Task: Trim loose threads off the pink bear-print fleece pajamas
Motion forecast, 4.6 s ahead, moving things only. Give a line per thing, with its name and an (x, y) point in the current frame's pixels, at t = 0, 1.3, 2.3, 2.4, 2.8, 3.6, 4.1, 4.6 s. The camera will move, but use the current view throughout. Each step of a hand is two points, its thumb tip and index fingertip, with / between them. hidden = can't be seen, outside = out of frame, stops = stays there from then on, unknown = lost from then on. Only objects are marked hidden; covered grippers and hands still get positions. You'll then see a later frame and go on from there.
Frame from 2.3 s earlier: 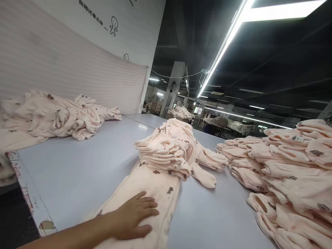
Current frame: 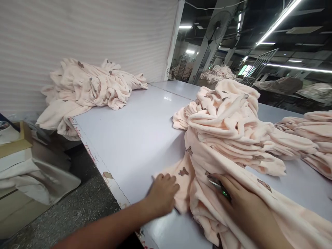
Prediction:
green-handled thread snips: (220, 187) (221, 200) (235, 220) (238, 220) (227, 203) (209, 196) (209, 205) (257, 206)
pink bear-print fleece pajama pants: (182, 183) (174, 175) (206, 198) (205, 198) (195, 194) (194, 194) (195, 193) (170, 163)
left hand: (170, 197)/(174, 193) outside/(224, 248) (195, 204)/(206, 196) (193, 196)/(203, 192) (194, 177)/(189, 189) (192, 179)/(192, 188) (201, 180)/(197, 198) (155, 154)/(157, 148)
right hand: (219, 187)/(214, 177) (215, 198)/(211, 184) (224, 215)/(215, 199) (226, 213)/(218, 202) (212, 195)/(216, 190) (205, 202)/(202, 192) (201, 208)/(201, 195) (253, 187)/(243, 198)

